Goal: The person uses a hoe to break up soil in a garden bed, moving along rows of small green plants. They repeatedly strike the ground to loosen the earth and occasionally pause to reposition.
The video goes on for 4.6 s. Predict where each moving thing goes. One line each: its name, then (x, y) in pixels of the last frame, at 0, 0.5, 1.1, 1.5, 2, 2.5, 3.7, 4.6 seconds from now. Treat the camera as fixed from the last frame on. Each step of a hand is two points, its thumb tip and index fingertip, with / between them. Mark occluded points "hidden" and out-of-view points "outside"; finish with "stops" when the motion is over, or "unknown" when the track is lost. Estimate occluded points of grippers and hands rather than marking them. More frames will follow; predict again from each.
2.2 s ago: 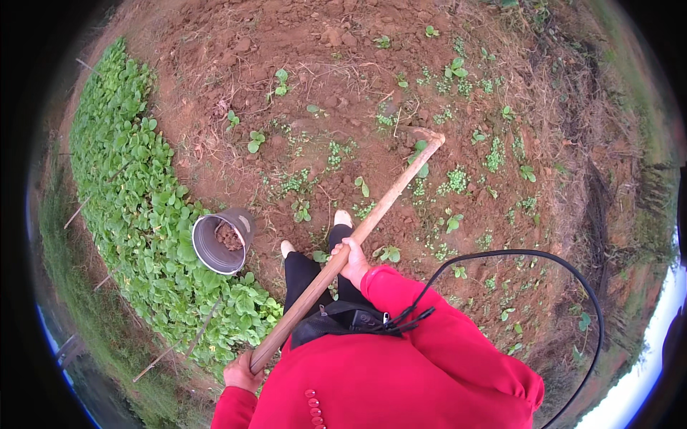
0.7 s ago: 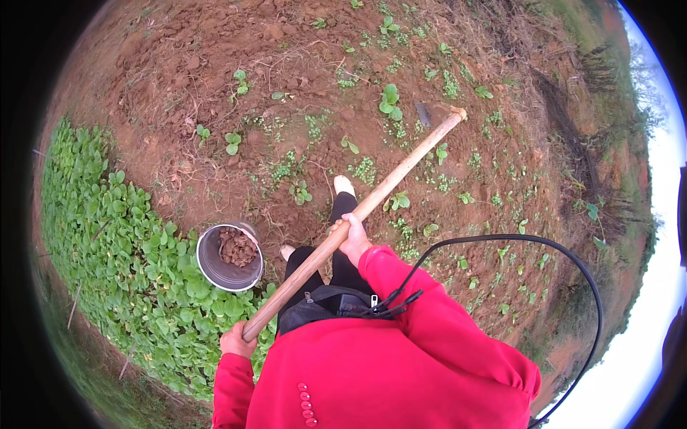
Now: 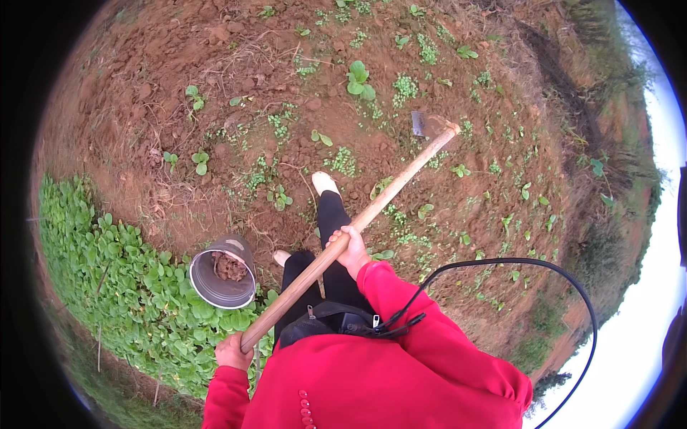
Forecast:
wooden-handled hoe: (360, 223) (358, 216) (370, 200) (379, 212) (372, 211) (384, 205) (391, 191) (391, 207)
left hand: (249, 348)/(241, 334) (273, 346)/(264, 332) (268, 326)/(260, 311) (300, 308)/(291, 290) (274, 330)/(267, 316) (281, 305)/(274, 289) (293, 289)/(286, 271) (286, 304)/(281, 289)
right hand: (343, 227)/(343, 232) (345, 216)/(345, 221) (357, 197)/(357, 204) (386, 191)/(387, 194) (359, 210)/(360, 213) (388, 188)/(387, 194) (395, 175)/(394, 180) (379, 206)/(378, 209)

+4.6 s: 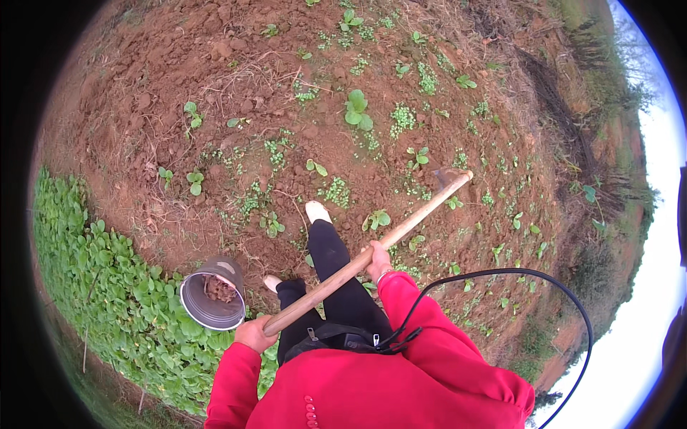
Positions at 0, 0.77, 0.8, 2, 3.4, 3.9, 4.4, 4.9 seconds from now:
wooden-handled hoe: (383, 243) (318, 275) (312, 279) outside (165, 411) (148, 360) (120, 347) (132, 347)
left hand: (277, 335)/(273, 320) (237, 383)/(227, 378) (236, 387)/(227, 382) outside (236, 403)/(231, 400) (250, 403)/(247, 400) (261, 406)/(261, 403) (282, 405)/(283, 400)
right hand: (371, 240)/(370, 243) (302, 268)/(304, 270) (298, 269)/(300, 271) outside unknown

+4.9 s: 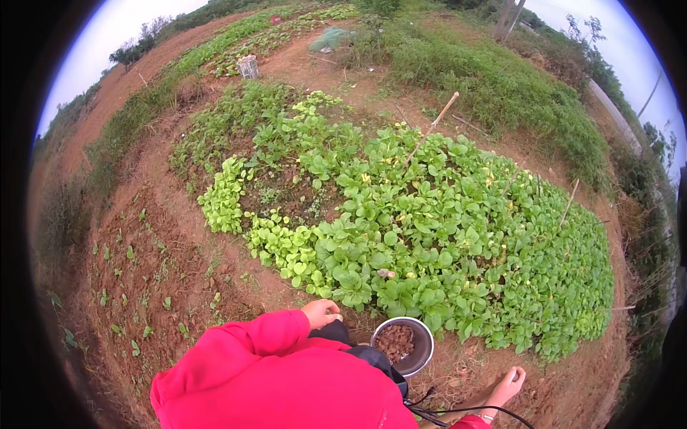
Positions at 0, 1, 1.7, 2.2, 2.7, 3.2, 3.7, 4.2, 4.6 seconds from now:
wooden-handled hoe: (470, 405) (426, 341) (437, 319) hidden hidden hidden hidden (438, 316) (440, 318)
left hand: (338, 318)/(337, 314) (287, 290)/(288, 286) (290, 306)/(290, 302) (285, 331)/(286, 328) (286, 336)/(286, 332) (284, 334)/(285, 331) (278, 336)/(278, 332) stops
right hand: (515, 369)/(515, 369) (439, 312)/(441, 312) (442, 296)/(445, 297) (447, 288)/(453, 286) (445, 283)/(450, 282) (443, 288)/(448, 287) (444, 290)/(450, 290) stops

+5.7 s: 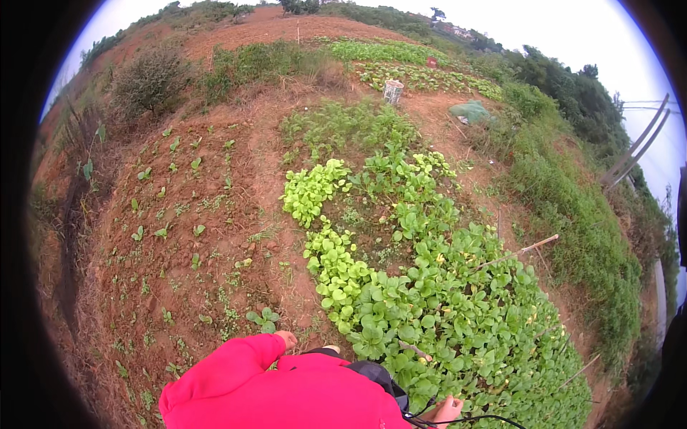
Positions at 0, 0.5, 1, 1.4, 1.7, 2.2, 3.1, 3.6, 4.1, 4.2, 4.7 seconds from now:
wooden-handled hoe: (429, 416) (436, 421) outside outside outside outside outside outside outside outside hidden
left hand: (293, 345)/(295, 343) (299, 348)/(301, 345) (294, 351)/(295, 349) (302, 341)/(303, 339) (322, 328)/(324, 328) (321, 313)/(323, 313) (354, 328)/(355, 328) (343, 340)/(340, 341) (350, 355)/(349, 354) (352, 359)/(352, 358) (364, 372)/(363, 371)
right hand: (452, 397)/(451, 400) (458, 403)/(459, 406) (454, 407)/(454, 409) (445, 419)/(446, 422) (436, 425)/(438, 428) (422, 426)/(425, 428) outside outside unknown

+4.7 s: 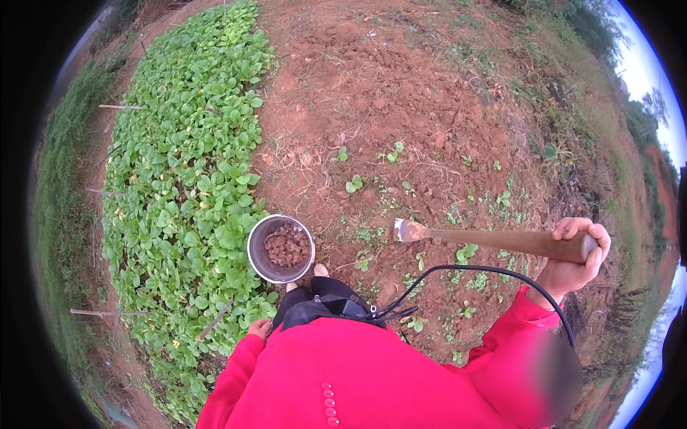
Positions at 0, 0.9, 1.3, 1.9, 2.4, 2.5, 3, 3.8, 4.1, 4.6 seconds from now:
wooden-handled hoe: (488, 238) (479, 250) (478, 257) (472, 267) (458, 270) (456, 268) (474, 265) (498, 179) (499, 166) (502, 141)
gray bucket with brown clods: (281, 248) (281, 248) (281, 247) (280, 248) (279, 244) (267, 244) (241, 244) (248, 162) (292, 101) (362, 55)
left hand: (269, 323)/(270, 320) (267, 281)/(263, 277) (313, 267)/(305, 259) (322, 260)/(310, 254) (277, 257)/(274, 261) (265, 252)/(262, 256) (231, 245)/(230, 250) (221, 154)/(221, 160) (278, 84)/(274, 87) (350, 45)/(348, 47)
right hand: (602, 255)/(592, 223) (581, 270)/(575, 267) (582, 289)/(576, 284) (567, 328)/(564, 318) (526, 322)/(524, 319) (517, 318)/(517, 315) (511, 283)/(515, 283) (507, 173)/(514, 176) (515, 167)/(523, 171) (518, 142)/(521, 145)

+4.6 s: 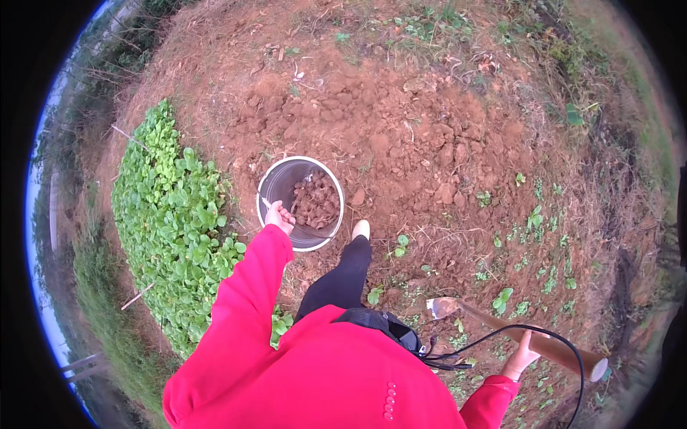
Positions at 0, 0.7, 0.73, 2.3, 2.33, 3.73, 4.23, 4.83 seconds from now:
wooden-handled hoe: (510, 330) (497, 342) (496, 342) (469, 223) (471, 223) (543, 172) (540, 140) (521, 136)
gray bucket with brown clods: (302, 203) (371, 133) stops
left hand: (279, 200)/(278, 209) (359, 137)/(358, 142) (358, 139)/(358, 142) (491, 181)/(495, 177) (490, 176)/(495, 173) (514, 94)/(529, 95) (518, 59)/(533, 62) (482, 58)/(476, 46)
right hand: (529, 328)/(532, 333) (506, 359)/(515, 356) (506, 360)/(514, 358) (446, 244)/(455, 235) (446, 243)/(455, 234) (516, 195)/(518, 192) (521, 176)/(525, 171) (497, 146)/(493, 150)

